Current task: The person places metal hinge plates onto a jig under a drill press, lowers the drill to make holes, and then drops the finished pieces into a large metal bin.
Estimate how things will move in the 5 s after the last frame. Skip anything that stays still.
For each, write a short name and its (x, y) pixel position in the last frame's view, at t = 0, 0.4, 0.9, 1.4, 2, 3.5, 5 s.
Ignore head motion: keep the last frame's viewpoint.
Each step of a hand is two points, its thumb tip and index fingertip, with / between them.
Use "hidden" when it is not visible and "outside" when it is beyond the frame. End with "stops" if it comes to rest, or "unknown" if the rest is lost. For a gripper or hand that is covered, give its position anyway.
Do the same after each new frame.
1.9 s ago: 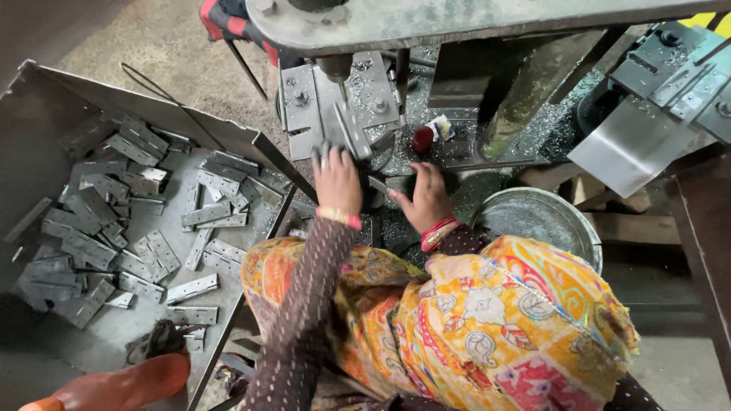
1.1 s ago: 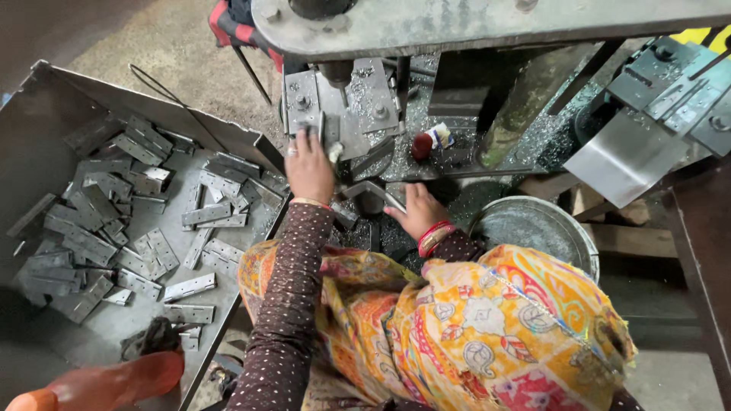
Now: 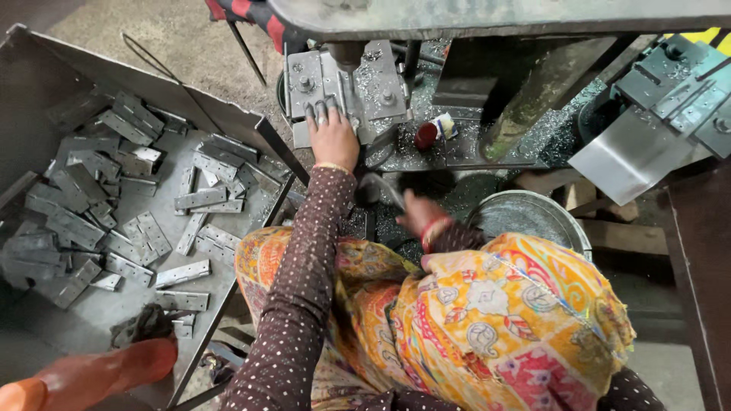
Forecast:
steel hinge plate: (337, 98) (336, 93) (341, 89) (319, 89) (336, 73) (336, 73) hidden
steel hinge plate: hidden hidden hidden hidden (176, 248) (344, 125) (341, 108)
left hand: (345, 125)/(337, 109) (343, 133)/(338, 121) (345, 123)/(341, 104) (330, 125)/(329, 123) (192, 245)/(176, 235) (356, 156)/(355, 144) (345, 144)/(339, 129)

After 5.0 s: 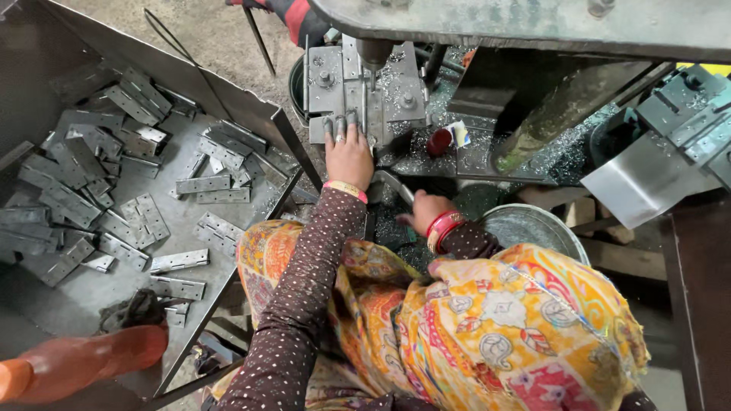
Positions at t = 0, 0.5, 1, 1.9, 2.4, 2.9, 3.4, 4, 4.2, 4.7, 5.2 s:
steel hinge plate: (361, 107) (360, 102) (357, 92) (358, 84) (359, 76) (358, 73) hidden hidden hidden hidden hidden
steel hinge plate: hidden hidden hidden hidden hidden hidden (378, 142) (342, 117) (358, 120) (363, 115) (360, 100)
left hand: (362, 145)/(357, 129) (360, 142)/(354, 128) (363, 136)/(356, 124) (362, 121)/(358, 111) (360, 111)/(358, 108) (357, 104)/(354, 99) (364, 159)/(364, 151) (342, 143)/(331, 123) (366, 156)/(352, 128) (364, 154)/(360, 125) (358, 127)/(357, 109)
right hand: (401, 219)/(423, 205) (403, 223)/(419, 211) (405, 225)/(419, 213) (404, 221)/(420, 207) (401, 213)/(422, 199) (402, 224)/(420, 208) (406, 191)/(427, 167) (402, 212)/(421, 187) (402, 220)/(419, 199) (407, 228)/(420, 217) (408, 220)/(423, 208)

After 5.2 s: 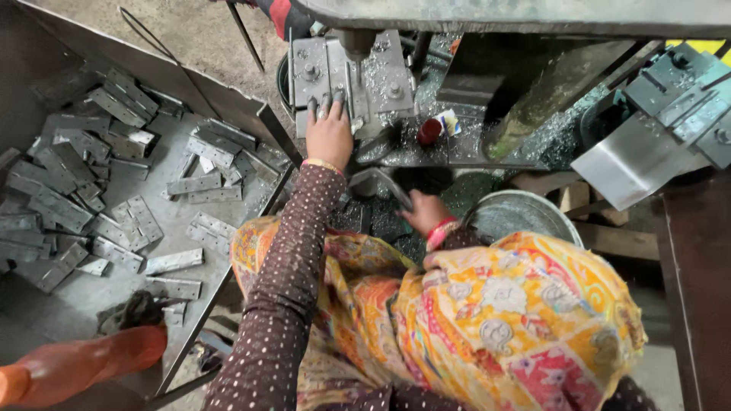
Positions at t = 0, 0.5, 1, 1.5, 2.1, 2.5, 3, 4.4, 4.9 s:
steel hinge plate: (345, 95) (343, 88) (344, 82) (345, 75) (339, 77) (339, 77) (339, 77) hidden hidden
steel hinge plate: hidden hidden hidden hidden hidden (185, 237) (194, 256) (346, 107) (342, 99)
left hand: (343, 122)/(342, 104) (343, 125)/(340, 109) (346, 112)/(345, 103) (342, 106)/(341, 100) (247, 167)/(233, 161) (193, 232)/(180, 220) (188, 254)/(172, 244) (348, 137)/(341, 126) (345, 137)/(338, 122)

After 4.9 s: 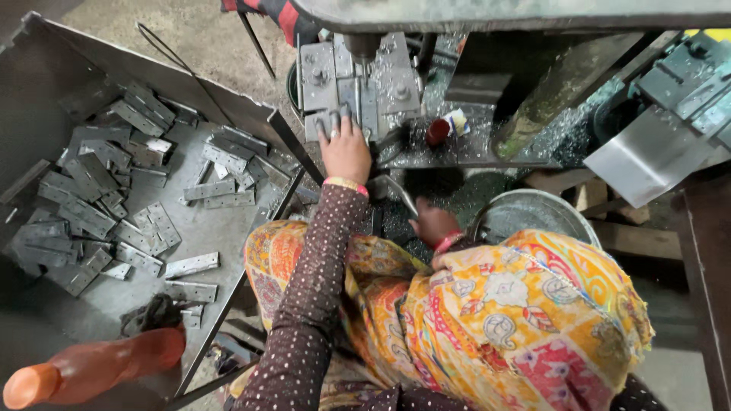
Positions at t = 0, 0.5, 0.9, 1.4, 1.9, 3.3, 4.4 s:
right hand: (412, 223)/(422, 209) (403, 213)/(419, 195) (403, 221)/(418, 202) (407, 230)/(419, 211) (408, 228)/(420, 216) (401, 196)/(426, 165) (409, 224)/(422, 214)

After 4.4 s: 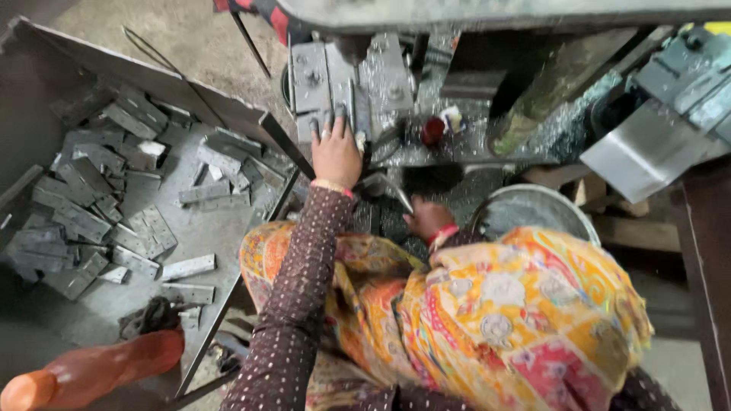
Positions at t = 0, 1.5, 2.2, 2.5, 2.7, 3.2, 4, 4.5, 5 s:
bent metal drill feed lever: (396, 192) (393, 178) (393, 186) (397, 186) (407, 182) (412, 187) (409, 186) (405, 176) (408, 186)
steel hinge plate: (349, 108) (349, 85) (337, 72) (328, 62) (336, 78) (336, 78) (336, 78) (336, 78) hidden
steel hinge plate: hidden hidden hidden hidden hidden (203, 270) (289, 115) (348, 133) (354, 104)
left hand: (355, 144)/(344, 126) (353, 115)/(347, 103) (340, 100)/(337, 96) (343, 115)/(340, 114) (264, 165)/(258, 154) (202, 281)/(197, 256) (294, 131)/(295, 101) (362, 162)/(338, 140) (365, 134)/(358, 126)
right hand: (405, 216)/(417, 206) (399, 207)/(416, 190) (402, 217)/(414, 201) (402, 214)/(417, 203) (408, 205)/(429, 195) (415, 211)/(436, 196) (416, 211)/(432, 197) (408, 203)/(426, 186) (421, 213)/(434, 199)

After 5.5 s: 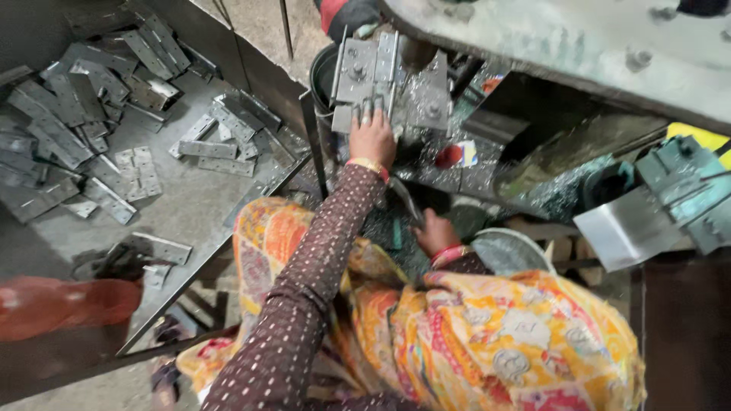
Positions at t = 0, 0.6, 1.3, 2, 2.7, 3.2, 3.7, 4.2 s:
bent metal drill feed lever: (407, 200) (400, 204) (405, 186) (405, 191) (407, 194) (433, 202) stops
steel hinge plate: (388, 100) (383, 106) (382, 102) (385, 82) (382, 71) hidden hidden hidden
steel hinge plate: hidden hidden hidden hidden hidden (398, 151) (393, 123) (367, 138)
left hand: (387, 129)/(383, 111) (380, 142)/(374, 123) (384, 129)/(377, 117) (393, 120)/(382, 105) (383, 100)/(382, 98) (399, 173)/(397, 156) (398, 144)/(394, 139) (376, 176)/(376, 155)
right hand: (411, 228)/(427, 220) (404, 231)/(417, 227) (408, 214)/(425, 202) (411, 220)/(427, 212) (413, 223)/(427, 215) (434, 225)/(449, 207) stops

